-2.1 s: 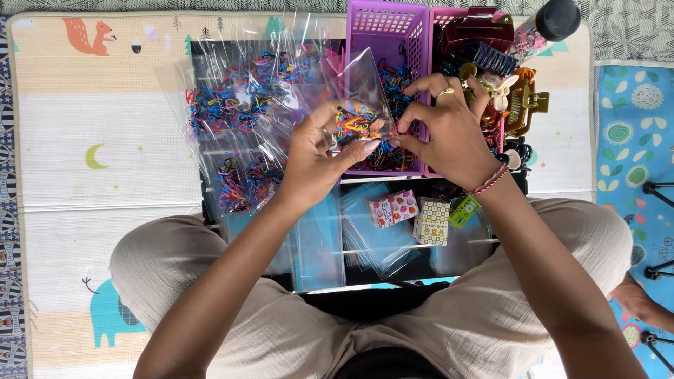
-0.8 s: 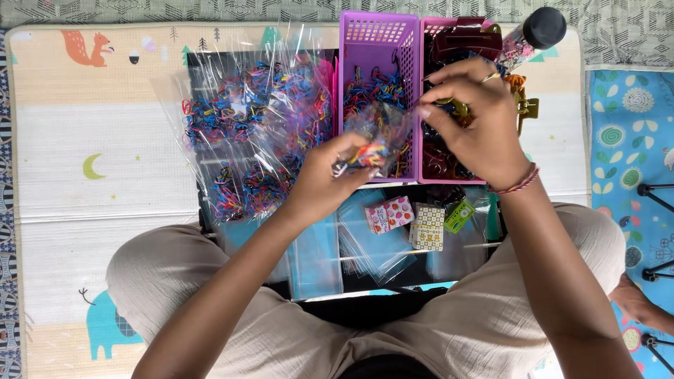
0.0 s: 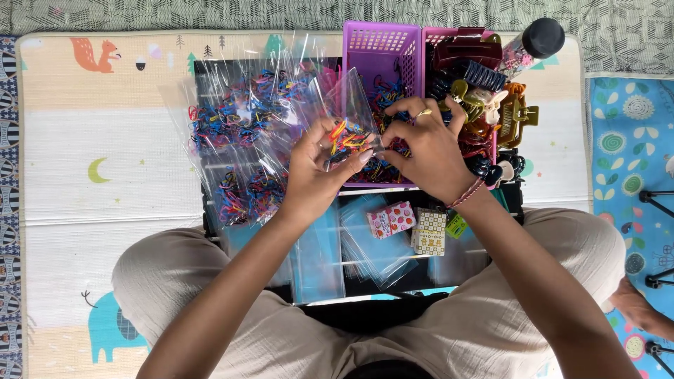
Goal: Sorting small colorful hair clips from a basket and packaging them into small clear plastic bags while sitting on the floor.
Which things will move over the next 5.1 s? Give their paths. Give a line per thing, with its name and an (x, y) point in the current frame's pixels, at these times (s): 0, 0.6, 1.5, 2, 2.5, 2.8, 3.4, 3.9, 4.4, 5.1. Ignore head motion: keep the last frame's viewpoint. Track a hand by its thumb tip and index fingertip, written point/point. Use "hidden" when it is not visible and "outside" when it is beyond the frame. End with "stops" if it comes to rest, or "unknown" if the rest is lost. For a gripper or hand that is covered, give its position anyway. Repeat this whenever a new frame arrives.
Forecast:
clear plastic bag of colorful hair bands: (349, 128) (382, 175) (364, 140) (367, 144) (382, 165) (383, 170) (361, 137) (364, 139) (380, 158) (384, 158)
small blue hair band: hidden hidden hidden (399, 135) (416, 124) (407, 145) hidden hidden hidden hidden
pinch of colorful hair bands: hidden hidden hidden hidden hidden hidden hidden (398, 140) (425, 112) hidden
left hand: (366, 156)/(350, 130) (379, 212)/(387, 180) (375, 172)/(363, 130) (381, 177)/(376, 137) (377, 199)/(381, 163) (380, 200)/(385, 168) (374, 165)/(364, 135) (376, 168)/(371, 138) (384, 191)/(381, 165) (387, 195)/(384, 167)
right hand: (382, 154)/(390, 146) (414, 124)/(431, 116) (406, 135)/(410, 120) (406, 135)/(412, 134) (419, 137)/(433, 128) (416, 151)/(413, 146) (401, 140)/(406, 122) (401, 140)/(412, 139) (427, 107)/(447, 109) (423, 117)/(424, 124)

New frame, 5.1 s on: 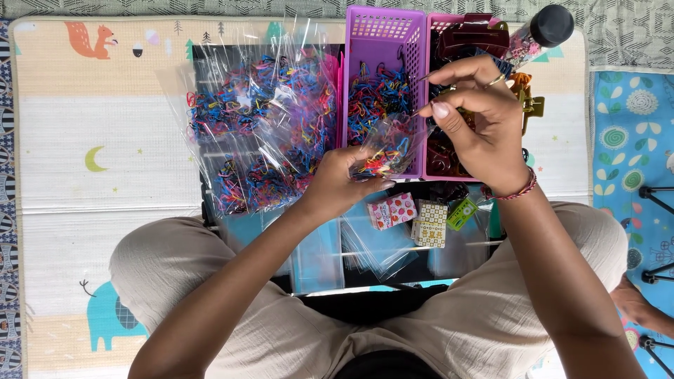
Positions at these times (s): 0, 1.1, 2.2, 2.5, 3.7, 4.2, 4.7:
clear plastic bag of colorful hair bands: (386, 151) (357, 124) (364, 133) (377, 154) (356, 122) (354, 121) (379, 158)
small pink hair band: hidden hidden (395, 121) (416, 95) (348, 114) (344, 114) (384, 153)
left hand: (389, 188)/(387, 160) (373, 150)/(370, 128) (382, 164)/(375, 138) (382, 187)/(378, 160) (378, 155)/(370, 130) (378, 152)/(367, 127) (385, 195)/(382, 162)
right hand: (428, 108)/(429, 116) (404, 132)/(406, 122) (401, 125)/(404, 125) (417, 106)/(423, 100) (399, 135)/(402, 124) (392, 145)/(401, 141) (428, 103)/(441, 100)

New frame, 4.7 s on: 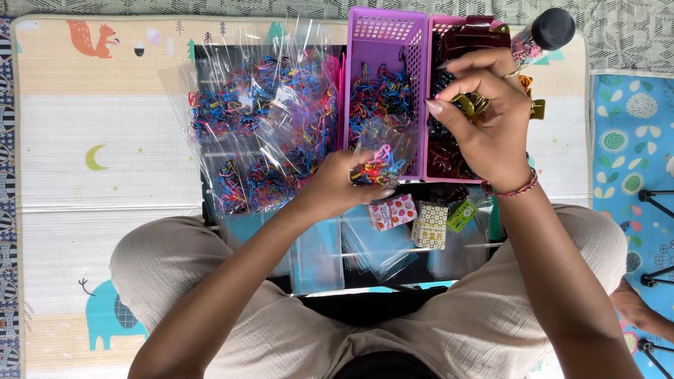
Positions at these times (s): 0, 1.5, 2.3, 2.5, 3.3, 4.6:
clear plastic bag of colorful hair bands: (379, 158) (372, 139) (382, 157) (379, 154) (374, 138) (368, 136)
small pink hair band: (383, 154) (370, 138) hidden hidden hidden hidden
left hand: (384, 195)/(382, 162) (383, 175)/(381, 150) (386, 194)/(384, 170) (392, 193)/(397, 161) (389, 173)/(389, 164) (374, 172)/(375, 153)
right hand: (428, 104)/(442, 101) (397, 133)/(413, 128) (417, 141)/(409, 97) (390, 149)/(391, 145) (391, 137)/(387, 136) (402, 133)/(420, 126)

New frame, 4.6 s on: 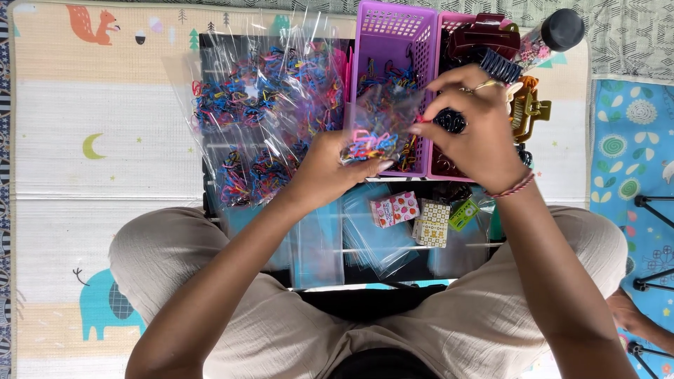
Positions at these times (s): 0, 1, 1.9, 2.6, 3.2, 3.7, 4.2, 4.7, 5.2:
clear plastic bag of colorful hair bands: (377, 132) (387, 153) (359, 116) (362, 121) (383, 134) (388, 151) (383, 143) (377, 139) (386, 138)
small pink hair band: hidden hidden hidden (403, 121) (451, 78) (430, 120) hidden hidden hidden
left hand: (382, 168)/(383, 149) (382, 186)/(377, 172) (377, 145)/(372, 128) (377, 146)/(373, 128) (381, 167)/(383, 157) (382, 182)/(386, 173) (389, 170)/(385, 166) (387, 163)/(393, 148) (382, 148)/(380, 119)
right hand: (411, 129)/(430, 123) (448, 119)/(452, 120) (406, 128)/(412, 115) (408, 123)/(412, 120) (453, 82)/(454, 78) (435, 122)/(428, 124) (398, 135)/(406, 125) (385, 144)/(383, 127) (399, 141)/(399, 139)

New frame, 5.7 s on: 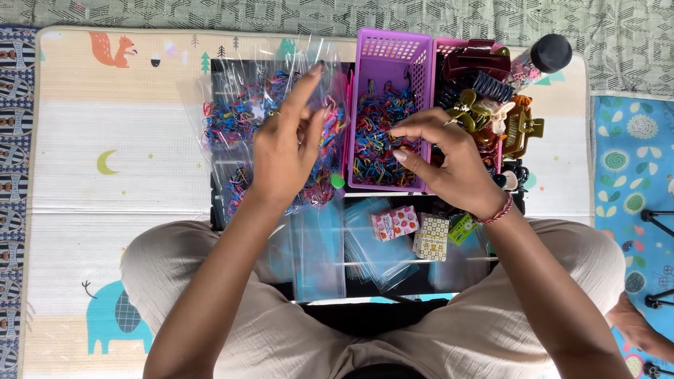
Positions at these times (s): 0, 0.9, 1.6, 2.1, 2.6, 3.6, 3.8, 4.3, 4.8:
clear plastic bag of colorful hair bands: (320, 114) (320, 96) (308, 80) (313, 78) (329, 78) stops
empty clear plastic bag: hidden hidden hidden hidden hidden (382, 244) (383, 246) (382, 245) (400, 183)
left hand: (322, 108)/(308, 75) (336, 110)/(320, 85) (349, 130)/(328, 98) (349, 128)/(331, 108) (348, 127)/(347, 78) (356, 117)/(346, 92) (356, 119)/(349, 82) (364, 122)/(370, 76) (389, 151)/(397, 111)
right hand: (396, 157)/(391, 135) (390, 163)/(382, 146) (341, 128)/(336, 110) (346, 134)/(344, 111) (397, 161)/(393, 145) (365, 234)/(366, 214) (378, 231)/(366, 205) (370, 220)/(363, 204) (418, 187)/(398, 173)

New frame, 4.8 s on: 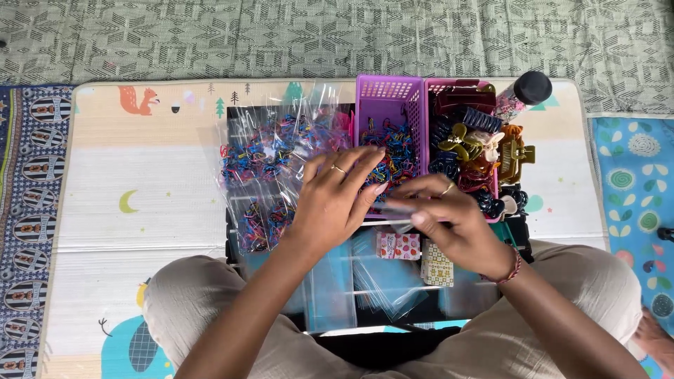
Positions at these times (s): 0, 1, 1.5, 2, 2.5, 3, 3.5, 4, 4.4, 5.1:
empty clear plastic bag: (394, 214) (402, 168) (405, 199) (394, 222) (383, 229) (379, 231) (379, 233) (379, 232) (378, 236) (383, 227)
left hand: (381, 186)/(385, 150) (364, 159)/(363, 174) (384, 183)/(372, 140) (395, 215)/(401, 176) (390, 210)/(384, 184) (391, 211)/(385, 193) (394, 210)/(390, 199) (394, 208)/(391, 199) (393, 207)/(392, 196) (392, 205)/(389, 188)
right hand: (412, 217)/(392, 205) (419, 192)/(411, 194) (426, 195)/(422, 215) (413, 213)/(417, 225) (406, 215)/(401, 194) (408, 215)/(405, 210) (404, 218)/(407, 201) (406, 216)/(409, 200) (406, 215)/(411, 202) (405, 213)/(395, 200)

